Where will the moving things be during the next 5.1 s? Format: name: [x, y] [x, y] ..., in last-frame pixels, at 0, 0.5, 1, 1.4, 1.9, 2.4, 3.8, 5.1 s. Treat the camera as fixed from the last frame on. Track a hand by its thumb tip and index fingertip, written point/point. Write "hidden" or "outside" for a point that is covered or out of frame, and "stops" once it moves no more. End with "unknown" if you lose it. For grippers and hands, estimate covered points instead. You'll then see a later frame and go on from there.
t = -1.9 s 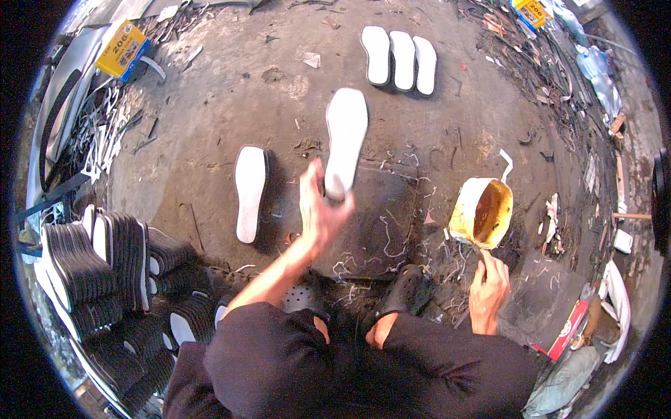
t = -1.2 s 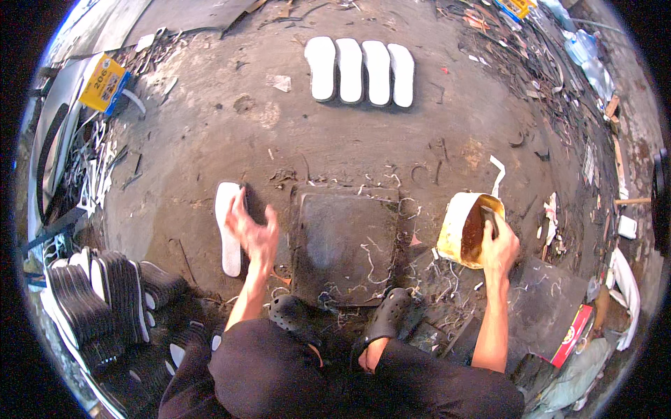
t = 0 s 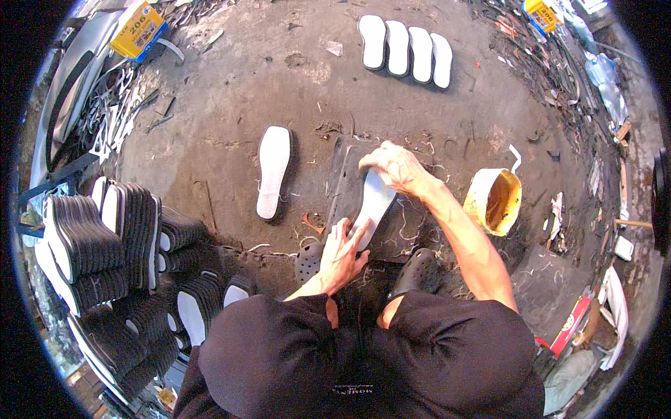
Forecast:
dark glue spreader: [366, 167] [406, 150] [400, 169] [390, 143] [416, 202] [501, 246] [388, 180] [386, 195]
white shoe sole: [374, 204] [387, 186] [383, 188] [385, 189] [383, 189] [352, 59] [354, 35] [354, 35]
white shoe sole: [273, 172] [273, 172] [273, 172] [273, 172] [273, 172] [273, 172] [374, 197] [381, 189]
left hand: [365, 253]/[367, 217] [377, 242]/[376, 205] [364, 241]/[362, 210] [367, 244]/[362, 211] [360, 230]/[350, 201] [360, 109]/[328, 76] [372, 249]/[371, 213] [357, 244]/[356, 216]
right hand: [384, 165]/[371, 156] [417, 161]/[406, 148] [403, 171]/[403, 157] [394, 149]/[383, 139] [424, 215]/[423, 200] [503, 251]/[507, 239] [401, 180]/[412, 166] [394, 205]/[388, 193]

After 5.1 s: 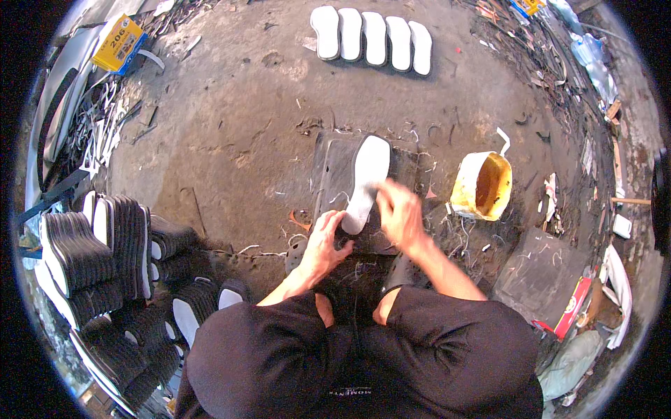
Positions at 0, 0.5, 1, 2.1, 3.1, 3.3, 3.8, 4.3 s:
dark glue spreader: [372, 189] [375, 145] [422, 183] [495, 222] [494, 209] [501, 219] [497, 199] [488, 188]
white shoe sole: [367, 182] [369, 189] [369, 184] [304, 33] stops
white shoe sole: hidden hidden hidden hidden hidden hidden [244, 233] [226, 177]
left hand: [348, 240]/[344, 211] [354, 240]/[346, 213] [348, 230]/[330, 202] [299, 127]/[275, 117] [250, 312]/[231, 306] [246, 317]/[233, 318] [254, 241]/[227, 233] [252, 195]/[218, 189]
right hand: [381, 198]/[374, 186] [380, 155]/[370, 147] [426, 196]/[424, 184] [496, 224]/[501, 213] [496, 210]/[506, 197] [496, 218]/[506, 208] [498, 203]/[506, 194] [492, 186]/[494, 187]

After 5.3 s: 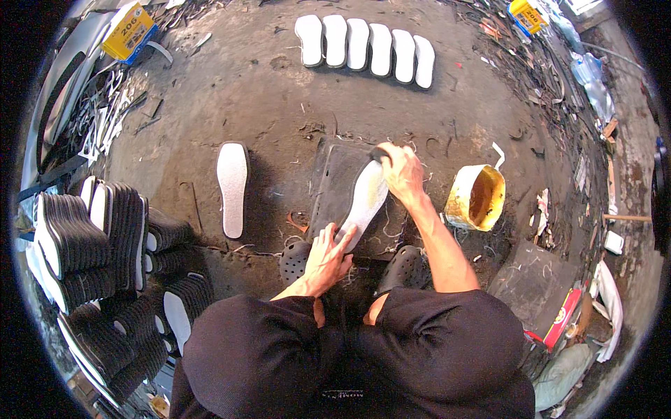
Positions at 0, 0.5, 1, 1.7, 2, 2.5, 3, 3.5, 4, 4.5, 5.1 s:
dark glue spreader: [379, 155] [380, 188] [353, 223] [355, 209] [422, 189] [485, 237] [504, 199] [464, 240] [378, 182] [379, 170] [352, 238]
white shoe sole: [364, 202] [364, 199] [367, 191] [373, 192] [373, 192] [277, 51] [288, 43] stops
white shoe sole: [232, 190] [232, 190] [232, 190] [232, 190] [232, 190] [232, 190] [232, 190] [241, 176] [352, 204] [358, 203] [361, 193]
left hand: [348, 258]/[354, 225] [351, 252]/[354, 218] [339, 241]/[342, 213] [324, 235]/[324, 210] [354, 238]/[342, 199] [288, 79]/[253, 64] [276, 113]/[253, 101] [263, 211]/[237, 190] [343, 262]/[341, 226] [342, 261]/[345, 228] [338, 251]/[340, 223]
right hand: [385, 161]/[381, 152] [397, 194]/[383, 181] [374, 224]/[367, 212] [365, 217]/[354, 209] [420, 199]/[423, 187] [487, 244]/[488, 229] [503, 198]/[508, 193] [479, 231]/[478, 231] [373, 178]/[378, 171] [388, 184]/[371, 174] [374, 235]/[363, 225]

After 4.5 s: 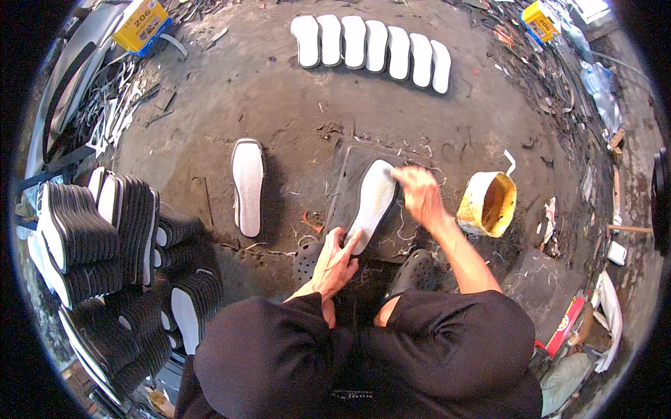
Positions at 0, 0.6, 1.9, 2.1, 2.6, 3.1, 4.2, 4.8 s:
dark glue spreader: [395, 173] [366, 240] [461, 197] [494, 218] [493, 242] [498, 199] [367, 174] [395, 186]
white shoe sole: [372, 205] [376, 195] [382, 194] [373, 178] [277, 42] [283, 43] stops
white shoe sole: [247, 189] [247, 189] [247, 189] [247, 189] [247, 189] [260, 175] [377, 210] [386, 196]
left hand: [354, 262]/[359, 229] [351, 253]/[355, 224] [369, 241]/[359, 204] [362, 228]/[345, 189] [290, 65]/[258, 54] [259, 215]/[231, 194] [362, 260]/[367, 228] [358, 249]/[364, 219]
right hand: [404, 187]/[387, 176] [388, 237]/[378, 227] [462, 201]/[463, 189] [500, 227]/[502, 211] [496, 244]/[499, 232] [500, 196]/[505, 190] [384, 169]/[370, 164] [403, 199]/[393, 186]

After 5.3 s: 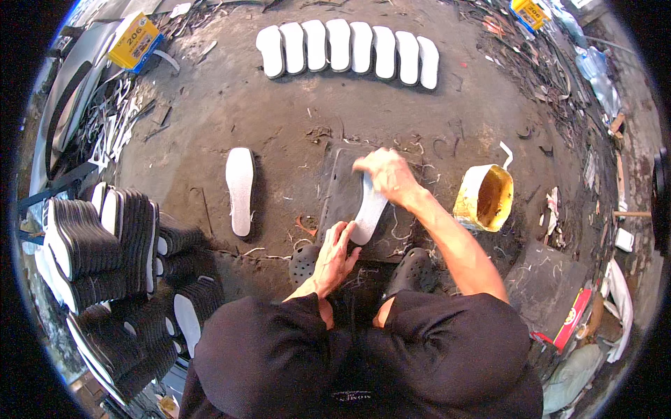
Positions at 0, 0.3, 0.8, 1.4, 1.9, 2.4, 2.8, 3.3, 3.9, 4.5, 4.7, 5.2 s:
dark glue spreader: [360, 168] [372, 166] [457, 185] [496, 238] [503, 187] [467, 241] [398, 183] [402, 158] [404, 173] [375, 161] [395, 170] [389, 165]
white shoe sole: [370, 205] [369, 200] [368, 196] [239, 57] [250, 60] stops
white shoe sole: [240, 191] [240, 191] [240, 191] [240, 191] [243, 183] [363, 197] [372, 207] stops
left hand: [358, 251]/[353, 223] [353, 250]/[349, 222] [367, 245]/[353, 205] [264, 78]/[236, 69] [253, 210]/[224, 192] [358, 236]/[351, 209] [357, 262]/[357, 230] stops
right hand: [375, 170]/[365, 163] [383, 175]/[371, 165] [467, 189]/[470, 182] [502, 245]/[507, 234] [500, 186]/[506, 177] [470, 233]/[469, 223] [394, 180]/[399, 173] [403, 156]/[405, 145] [404, 168]/[411, 160] [391, 165]/[374, 158] [405, 182]/[391, 170] [394, 180]/[381, 171]

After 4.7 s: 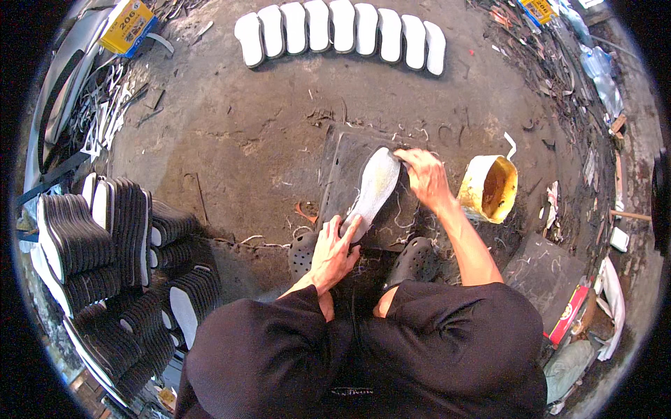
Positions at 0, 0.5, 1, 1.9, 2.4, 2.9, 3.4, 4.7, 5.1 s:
dark glue spreader: [401, 156] [394, 150] [397, 157] [388, 142] [366, 202] [347, 237] [481, 193] stops
white shoe sole: [372, 193] [375, 193] [383, 178] [380, 182] [380, 178] [380, 178] [378, 179] [227, 44] [227, 44]
left hand: [356, 249]/[358, 214] [355, 249]/[357, 214] [363, 236]/[364, 203] [363, 236]/[358, 207] [327, 222]/[326, 204] [316, 224]/[315, 211] [374, 237]/[357, 192] [275, 278]/[253, 261] [230, 318]/[223, 320]
right hand: [410, 169]/[396, 155] [399, 166]/[386, 156] [408, 164]/[397, 153] [395, 153]/[383, 143] [375, 212]/[370, 199] [362, 243]/[349, 229] [484, 198]/[487, 187] [487, 196]/[494, 186] [485, 195]/[492, 184]

